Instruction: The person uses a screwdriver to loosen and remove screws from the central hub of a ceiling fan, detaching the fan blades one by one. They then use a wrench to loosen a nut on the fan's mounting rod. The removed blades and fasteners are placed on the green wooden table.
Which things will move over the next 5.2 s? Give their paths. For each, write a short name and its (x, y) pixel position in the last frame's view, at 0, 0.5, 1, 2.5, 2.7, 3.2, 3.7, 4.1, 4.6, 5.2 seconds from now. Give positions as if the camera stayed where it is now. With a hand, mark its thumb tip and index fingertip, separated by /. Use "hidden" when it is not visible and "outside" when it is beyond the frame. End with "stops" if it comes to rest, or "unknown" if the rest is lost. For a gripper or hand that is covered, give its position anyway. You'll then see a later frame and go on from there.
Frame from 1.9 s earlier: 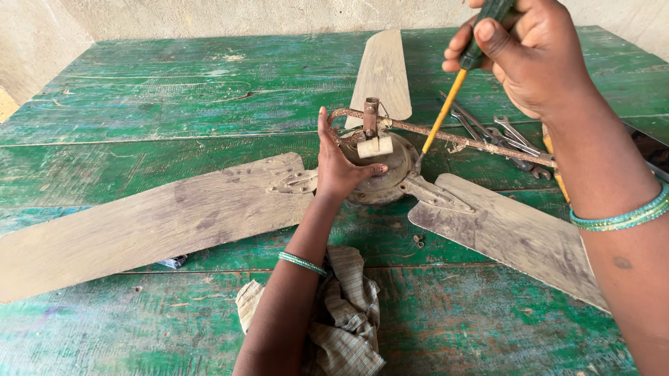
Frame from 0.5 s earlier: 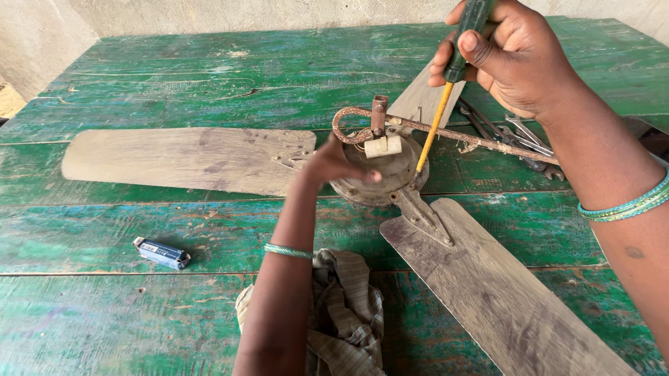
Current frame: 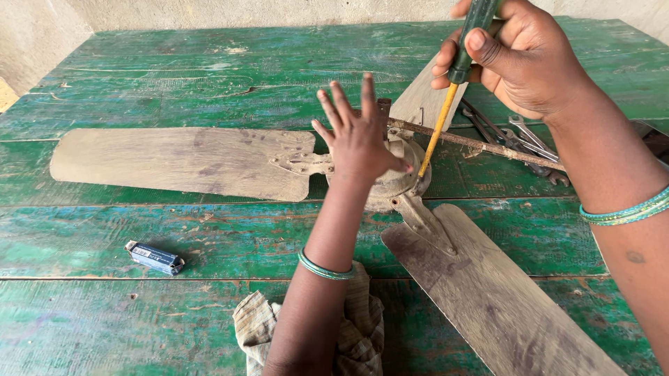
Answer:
green-handled yellow screwdriver: (455, 85) (449, 94) (466, 84) (440, 96) (468, 84) (480, 88) (450, 96) (474, 89) (451, 101) (466, 91)
dusty fan blade with bracket: (504, 299) (502, 297) (493, 295) stops
left hand: (408, 174)/(363, 76) (400, 183)/(383, 84) (407, 180)/(390, 84) (404, 184)/(396, 85) (405, 183)/(393, 85) (403, 183)/(393, 84) (403, 184)/(391, 84) (404, 183)/(388, 87) stops
right hand: (474, 40)/(460, 20) (467, 58)/(457, 36) (477, 42)/(484, 4) outside/(459, 37) outside outside/(526, 16) outside/(484, 26) outside outside/(497, 29) outside

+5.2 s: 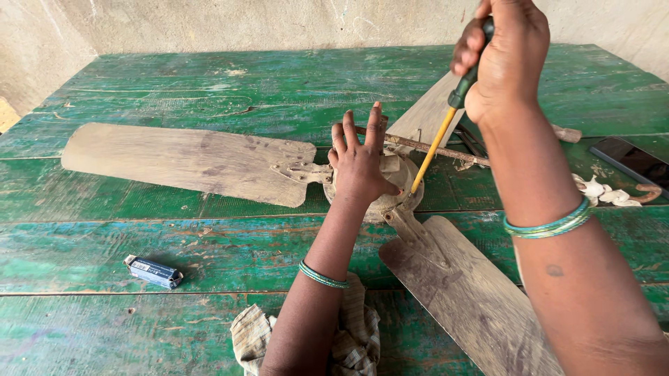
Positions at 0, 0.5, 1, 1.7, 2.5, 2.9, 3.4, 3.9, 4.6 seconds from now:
green-handled yellow screwdriver: (453, 110) (453, 106) (454, 109) (442, 111) (443, 97) (433, 108) (433, 110) (445, 107) (427, 106)
right hand: outside/(482, 17) outside/(471, 35) outside/(481, 19) outside/(465, 50) outside/(462, 22) outside/(446, 37) outside/(437, 40) (448, 22)/(452, 54) (402, 63)/(421, 31)

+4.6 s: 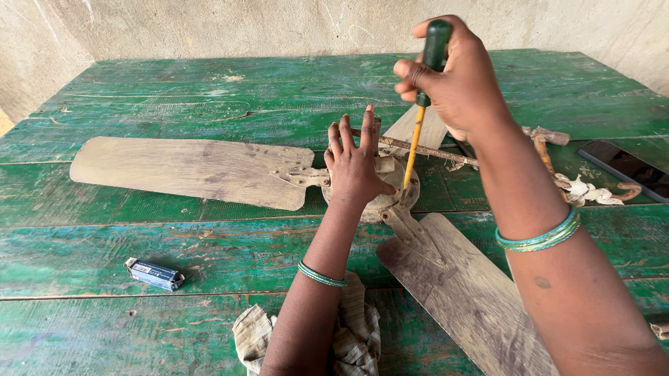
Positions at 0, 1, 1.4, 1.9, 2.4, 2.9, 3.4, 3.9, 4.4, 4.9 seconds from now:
green-handled yellow screwdriver: (422, 108) (421, 112) (431, 113) (446, 110) (440, 110) (438, 112) (437, 110) (438, 113) (439, 120) (446, 121)
left hand: (391, 196)/(369, 108) (392, 195)/(367, 108) (391, 194)/(368, 108) (392, 196)/(369, 109) (391, 196)/(368, 108) (390, 194)/(367, 108) (390, 194)/(367, 106) (390, 193)/(366, 107) (391, 192)/(361, 106) (394, 200)/(386, 179)
right hand: (398, 66)/(416, 36) (425, 88)/(405, 45) (430, 78)/(453, 63) (447, 44)/(451, 39) (439, 55)/(462, 54) (436, 57)/(452, 60) (434, 48)/(444, 36) (438, 62)/(448, 36) (440, 85)/(437, 45) (434, 74)/(443, 51)

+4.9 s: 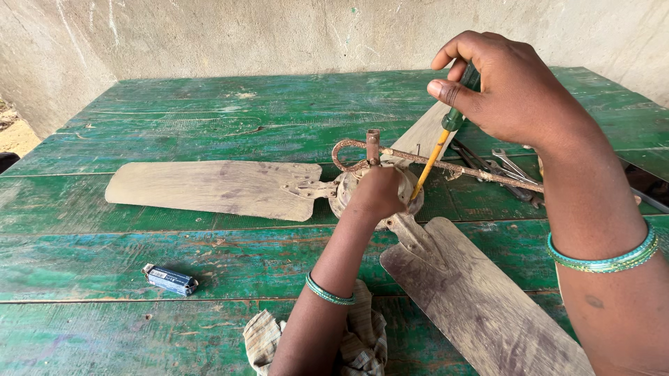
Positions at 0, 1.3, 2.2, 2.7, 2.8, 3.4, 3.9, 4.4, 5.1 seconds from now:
green-handled yellow screwdriver: (446, 131) (450, 123) (473, 104) (486, 121) (478, 128) (473, 137) (466, 137) stops
left hand: (400, 207)/(392, 187) (406, 211)/(400, 202) (406, 215)/(397, 202) (405, 210)/(402, 199) (404, 203)/(406, 195) (384, 189)/(390, 186) (360, 242)/(364, 239) (357, 253)/(352, 251) (476, 290)/(475, 229)
right hand: (434, 88)/(443, 66) (449, 83)/(468, 47) (480, 57)/(497, 25) (484, 86)/(500, 59) (476, 97)/(493, 75) (471, 112)/(491, 97) (460, 110)/(479, 91) (462, 108)/(481, 90) (456, 110)/(473, 89)

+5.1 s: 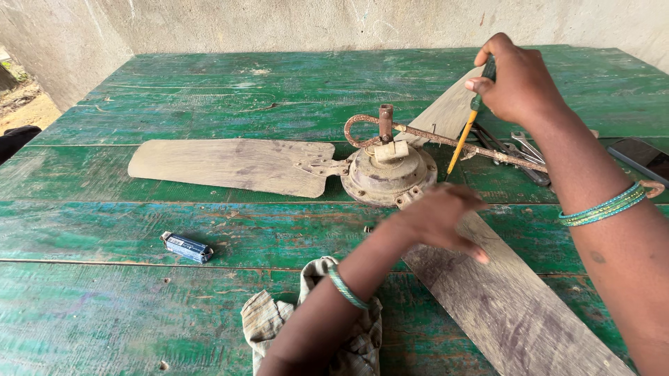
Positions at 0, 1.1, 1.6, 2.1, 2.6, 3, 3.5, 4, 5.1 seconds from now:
green-handled yellow screwdriver: (474, 112) (460, 81) (473, 103) (473, 115) (492, 88) (518, 61) (509, 79) (500, 84) (498, 83)
dusty fan blade with bracket: (504, 292) (567, 236) (585, 255) (593, 260) (552, 260) stops
striped cloth rag: (314, 319) (314, 319) (314, 319) (314, 319) (314, 319) (314, 319) (314, 319) (314, 319) (282, 293)
left hand: (479, 262)/(481, 205) (549, 193)/(503, 197) (542, 211)/(517, 213) (531, 223)/(515, 221) (482, 196)/(455, 200) (398, 152)/(389, 157) (433, 255)/(420, 240) (405, 241)/(403, 232) (287, 260)/(296, 250)
right hand: (466, 84)/(485, 63) (450, 51)/(462, 31) (466, 72)/(479, 55) (465, 88)/(478, 71) (488, 57)/(510, 44) (556, 41)/(569, 34) (535, 45)/(559, 35) (526, 47)/(547, 42) (529, 51)/(541, 47)

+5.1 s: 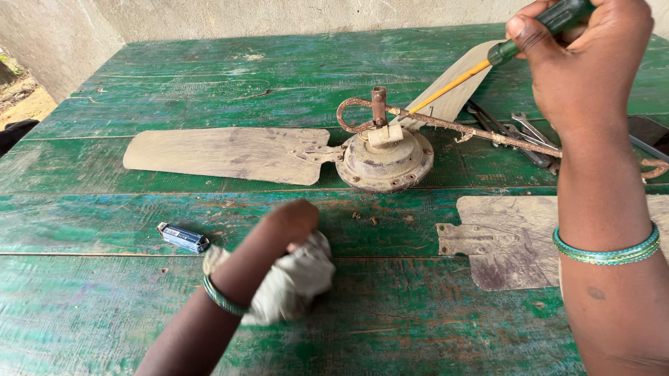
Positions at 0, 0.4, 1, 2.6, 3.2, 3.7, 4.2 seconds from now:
green-handled yellow screwdriver: (489, 62) (496, 50) (492, 52) (528, 108) (519, 114) (519, 116) (504, 105)
striped cloth rag: (282, 278) (257, 243) stops
left hand: (287, 247)/(296, 237) (319, 177)/(313, 159) (344, 104)/(363, 116) (339, 111)/(379, 121) (374, 135)/(377, 124) (377, 132)/(380, 124) (364, 123)/(363, 115)
right hand: (520, 27)/(532, 22) (534, 15)/(541, 6) (539, 15)/outside (556, 72)/(555, 68) (559, 89)/(558, 75) (544, 86)/(560, 57) (536, 80)/(554, 45)

